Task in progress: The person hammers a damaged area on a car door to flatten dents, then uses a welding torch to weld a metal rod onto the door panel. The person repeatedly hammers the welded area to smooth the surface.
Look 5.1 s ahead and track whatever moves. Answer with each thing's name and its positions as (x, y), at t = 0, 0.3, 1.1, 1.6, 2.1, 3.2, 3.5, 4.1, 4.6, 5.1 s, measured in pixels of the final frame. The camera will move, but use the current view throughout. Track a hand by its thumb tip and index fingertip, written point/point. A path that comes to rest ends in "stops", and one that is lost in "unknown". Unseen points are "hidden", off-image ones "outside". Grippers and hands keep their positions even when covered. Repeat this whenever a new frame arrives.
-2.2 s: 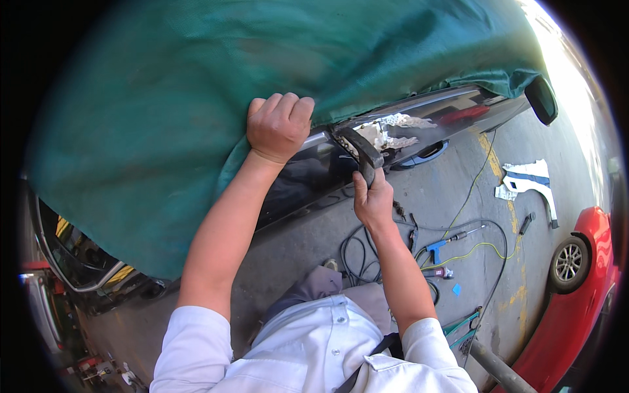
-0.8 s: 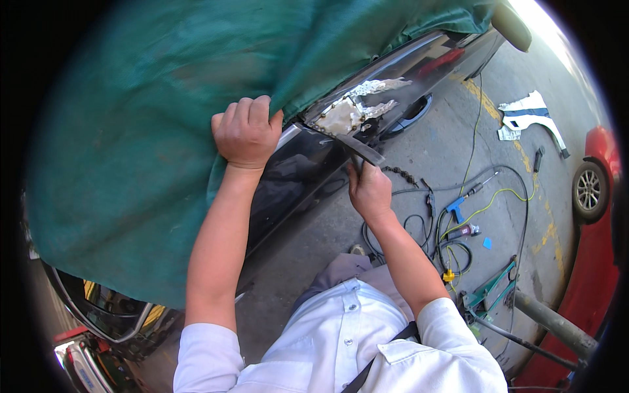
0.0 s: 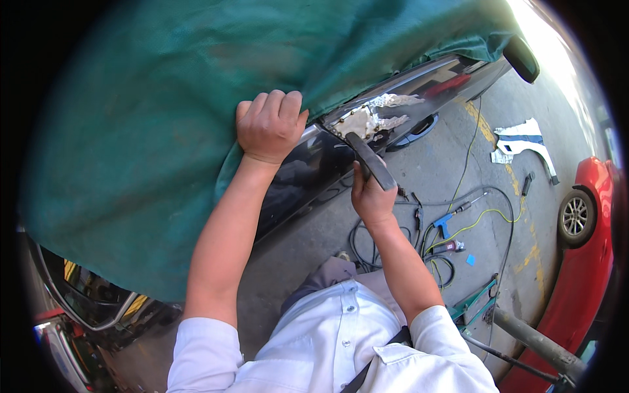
metal body hammer: (369, 165) (360, 153) (434, 248) (434, 280) (439, 282) hidden hidden (429, 297) (451, 276) (444, 272)
green tarp: (211, 103) (208, 105) (214, 78) stops
left hand: (300, 108)/(296, 100) (301, 108)/(296, 101) (305, 163)/(304, 142) (331, 228)/(317, 203) (350, 211)/(350, 183) (369, 290)/(373, 268) outside (354, 209)/(343, 172) (336, 187)/(323, 148) (362, 209)/(357, 194)
right hand: (356, 163)/(361, 155) (353, 162)/(360, 152) (429, 262)/(437, 257) (434, 293)/(439, 289) (435, 291)/(438, 290) (426, 303)/(428, 305) (419, 304)/(422, 304) (426, 310)/(434, 307) (448, 291)/(453, 289) (440, 282)/(446, 280)

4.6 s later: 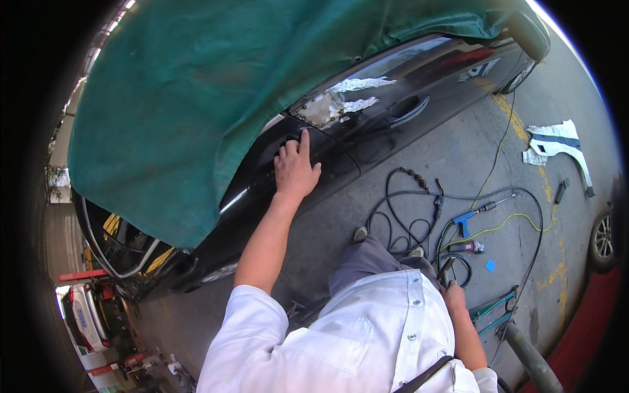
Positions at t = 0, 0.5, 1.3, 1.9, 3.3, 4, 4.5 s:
left hand: (317, 165)/(303, 131) (329, 183)/(326, 170) outside (339, 335)/(375, 321) (385, 175)/(385, 161) (371, 174)/(361, 148) (357, 243)/(349, 238)
right hand: (442, 288)/(449, 287) (435, 276)/(443, 276) (439, 283)/(447, 283) (438, 294)/(442, 293) (384, 322)/(383, 324) (426, 309)/(428, 315) (430, 304)/(431, 306)

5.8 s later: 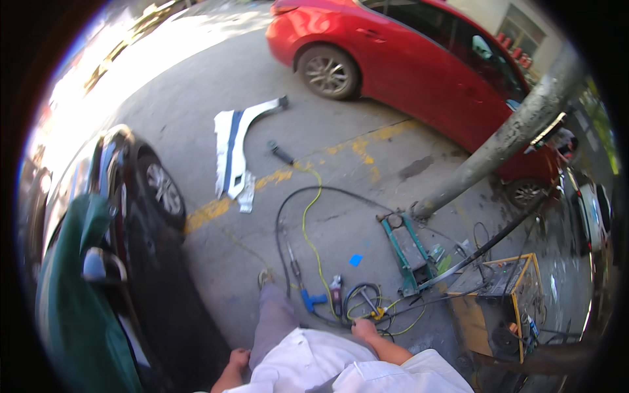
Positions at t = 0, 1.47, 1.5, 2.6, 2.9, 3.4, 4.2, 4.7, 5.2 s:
left hand: (251, 350)/(250, 351) (395, 13)/(398, 23) (397, 13)/(400, 23) (516, 68)/(515, 75) (532, 88)/(531, 93) (553, 113)/(551, 118) (560, 125)/(557, 129) (559, 122)/(557, 123) (543, 187)/(545, 195)
right hand: (354, 327)/(357, 325) (412, 178)/(410, 183) (417, 176)/(415, 181) (484, 160)/(482, 164) (476, 178)/(472, 180) (491, 198)/(487, 200) (491, 199)/(486, 200) (494, 197)/(489, 198) (491, 193)/(487, 193)

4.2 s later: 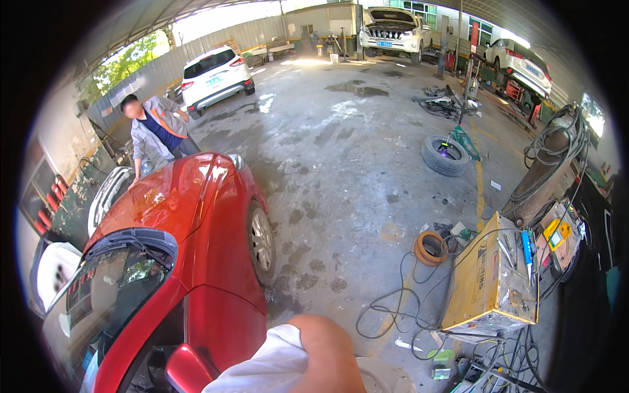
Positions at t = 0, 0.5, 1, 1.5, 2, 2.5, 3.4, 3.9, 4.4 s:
left hand: outside outside (416, 340)/(420, 324) (317, 342)/(316, 338) outside outside outside outside outside
right hand: (396, 378)/(396, 381) (395, 377)/(395, 380) (396, 387)/(395, 389) outside outside outside unknown

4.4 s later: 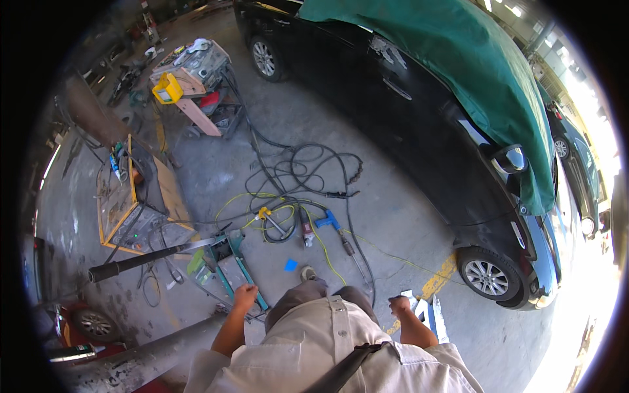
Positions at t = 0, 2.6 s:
green tarp: (467, 64) outside
left hand: (256, 287)/(255, 289) outside
right hand: (386, 303)/(389, 303) (512, 28)/(518, 32)

